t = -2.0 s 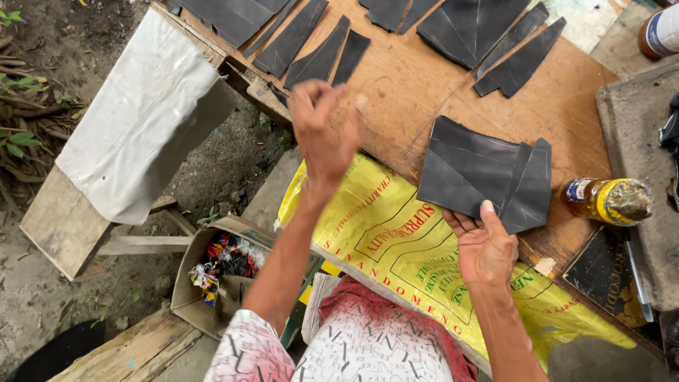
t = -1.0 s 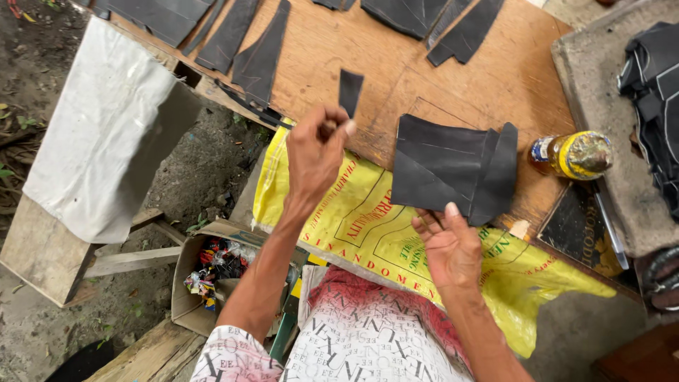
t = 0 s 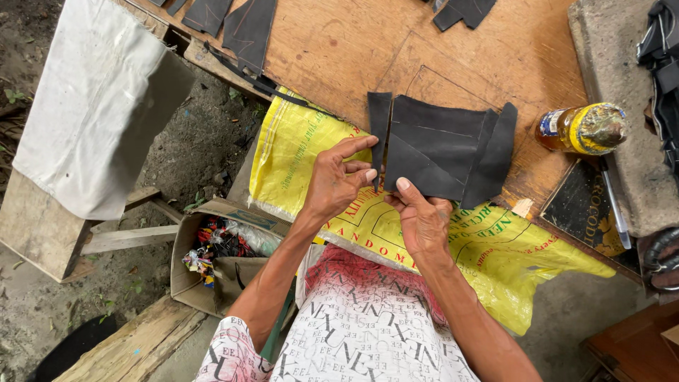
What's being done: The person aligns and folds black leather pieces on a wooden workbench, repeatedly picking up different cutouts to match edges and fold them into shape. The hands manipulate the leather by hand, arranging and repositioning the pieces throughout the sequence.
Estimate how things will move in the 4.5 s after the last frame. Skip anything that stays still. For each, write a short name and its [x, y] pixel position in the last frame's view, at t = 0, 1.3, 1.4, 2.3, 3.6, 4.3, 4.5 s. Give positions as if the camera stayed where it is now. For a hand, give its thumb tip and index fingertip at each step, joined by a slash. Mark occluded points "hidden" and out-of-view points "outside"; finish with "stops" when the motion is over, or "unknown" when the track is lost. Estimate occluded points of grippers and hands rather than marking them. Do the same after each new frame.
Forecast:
left hand: [373, 174]/[374, 139] [379, 177]/[375, 140] [379, 177]/[376, 139] [376, 178]/[377, 141] [377, 173]/[373, 141] [381, 159]/[376, 141] [384, 155]/[378, 137]

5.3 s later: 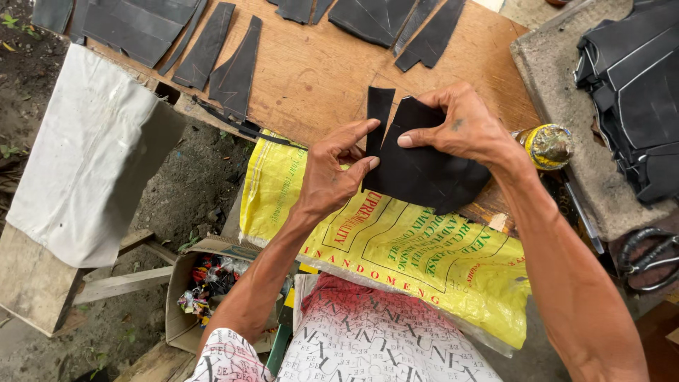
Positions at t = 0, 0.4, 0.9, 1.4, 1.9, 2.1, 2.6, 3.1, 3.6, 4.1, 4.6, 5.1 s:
large black leather panel: [430, 161] [446, 167] [453, 173] [447, 171] [447, 176] [446, 177] [446, 176] [449, 177] [448, 177] [444, 177] stops
small tapered black leather strip: [377, 125] [395, 127] [405, 134] [401, 125] [400, 142] [400, 143] [403, 140] [402, 153] [400, 152] [398, 152] stops
left hand: [374, 163]/[374, 120] [390, 158]/[392, 126] [397, 162]/[404, 132] [401, 154]/[402, 120] [399, 152]/[402, 124] [398, 153]/[401, 125] [406, 152]/[407, 122] [407, 142]/[411, 108] [408, 141]/[412, 105] [408, 132]/[405, 101] stops
right hand: [403, 144]/[405, 130] [425, 151]/[425, 125] [431, 154]/[436, 128] [428, 149]/[430, 123] [428, 159]/[426, 125] [428, 158]/[427, 123] [427, 155]/[429, 126] [431, 150]/[430, 127] [427, 145]/[430, 121] [428, 139]/[432, 115] [423, 139]/[429, 114] [421, 139]/[427, 114]

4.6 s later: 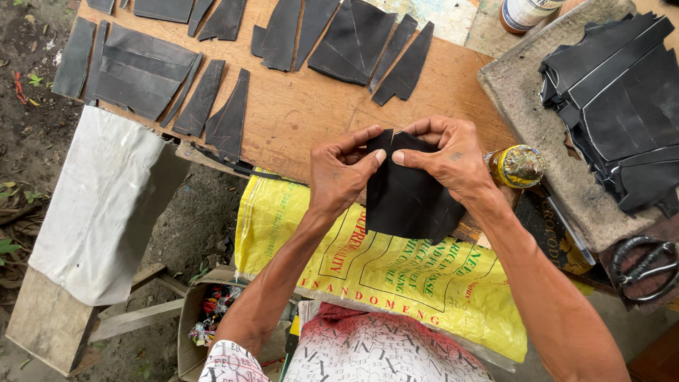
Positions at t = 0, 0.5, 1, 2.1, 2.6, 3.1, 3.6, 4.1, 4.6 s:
large black leather panel: [421, 191] [418, 192] [419, 196] [413, 185] [409, 178] [416, 154] [418, 156] [423, 171] [411, 174]
small tapered black leather strip: [376, 173] [374, 173] [376, 180] [365, 169] [356, 162] [356, 140] [355, 143] [360, 167] [354, 165]
curved flared black leather piece: [228, 121] [228, 121] [228, 121] [228, 121] [228, 121] [228, 121] [228, 121] [239, 109] [304, 178]
left hand: [382, 154]/[379, 128] [381, 152]/[376, 127] [379, 149]/[373, 130] [368, 153]/[360, 128] [365, 146]/[357, 126] [346, 176]/[349, 138] [279, 117]/[268, 103] [256, 114]/[237, 105] [318, 183]/[309, 157]
right hand: [399, 158]/[404, 135] [397, 159]/[401, 136] [398, 156]/[399, 138] [385, 148]/[388, 117] [368, 153]/[367, 111] [369, 156]/[367, 131] [362, 147]/[373, 106] [365, 170]/[372, 128] [377, 233]/[375, 209]

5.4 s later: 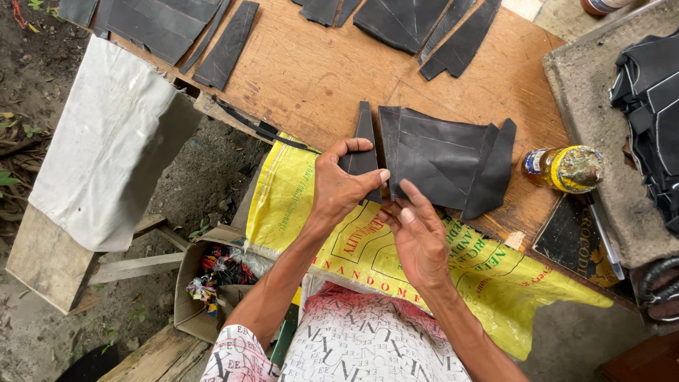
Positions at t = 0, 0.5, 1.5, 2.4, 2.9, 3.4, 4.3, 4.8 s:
large black leather panel: [450, 163] [444, 160] [443, 158] [443, 160] [444, 162] [444, 163] [433, 164] [450, 169]
small tapered black leather strip: [389, 144] [384, 142] [382, 140] [383, 142] [383, 143] [382, 144] [376, 141] [408, 133]
curved flared black leather piece: [362, 159] [356, 151] [358, 156] [358, 159] [358, 159] [357, 161] [351, 151] [376, 145]
left hand: [385, 173]/[371, 149] [368, 176]/[368, 144] [371, 183]/[370, 150] [371, 183]/[368, 150] [371, 180]/[367, 149] [370, 174]/[367, 151] [365, 172]/[360, 125] [383, 170]/[389, 117]
right hand: [407, 213]/[404, 183] [396, 191]/[399, 167] [387, 195]/[396, 168] [385, 192]/[396, 169] [385, 192]/[395, 170] [385, 189]/[396, 171] [391, 148]/[424, 80] [420, 146]/[420, 116]

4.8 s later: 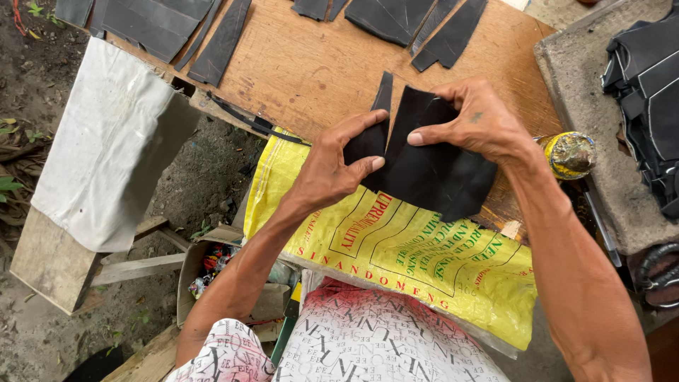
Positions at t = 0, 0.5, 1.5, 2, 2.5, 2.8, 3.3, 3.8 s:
curved flared black leather piece: [369, 140] [374, 139] [378, 139] [380, 135] [380, 135] [382, 132] [382, 139] [382, 141]
left hand: [379, 167]/[384, 114] [381, 154]/[387, 113] [384, 150]/[395, 104] [384, 149]/[393, 102] [388, 146]/[396, 102] [391, 141]/[399, 95] stops

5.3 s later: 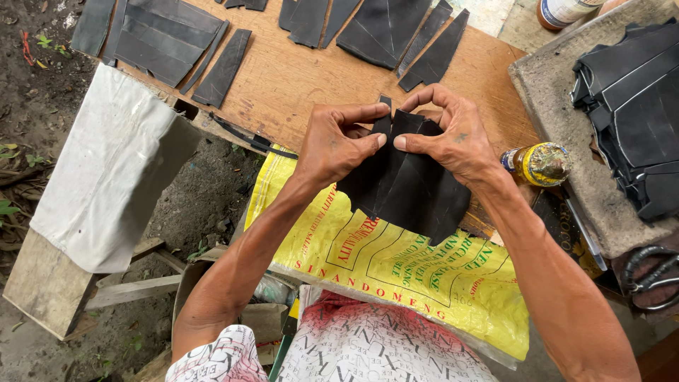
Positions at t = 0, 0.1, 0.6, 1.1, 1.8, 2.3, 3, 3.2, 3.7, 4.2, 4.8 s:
large black leather panel: [431, 184] [431, 183] [427, 185] [426, 185] [425, 184] [425, 184] [424, 181] [442, 165] [442, 143] [446, 145] [439, 141]
small tapered black leather strip: [394, 157] [393, 157] [391, 159] [391, 159] [392, 158] [392, 158] [394, 159] [394, 127] [380, 120] stops
curved flared black leather piece: [367, 167] [367, 166] [364, 169] [365, 170] [365, 169] [365, 169] [366, 170] [369, 134] [358, 128] [367, 126] [359, 135]
left hand: [382, 141]/[384, 107] [383, 140]/[384, 106] [381, 133]/[384, 106] [379, 132]/[381, 107] [381, 127]/[381, 104] [380, 120]/[377, 107] [385, 125]/[377, 108] [373, 140]/[361, 105] [353, 144]/[354, 117] [358, 144]/[359, 116] [244, 73]/[220, 54]
right hand: [397, 143]/[404, 107] [398, 144]/[405, 109] [397, 138]/[401, 108] [396, 138]/[404, 108] [400, 132]/[407, 110] [399, 126]/[406, 109] [398, 127]/[417, 93] [416, 95]/[421, 76] [374, 138]/[374, 110] [374, 139]/[373, 110] [389, 125]/[399, 90]

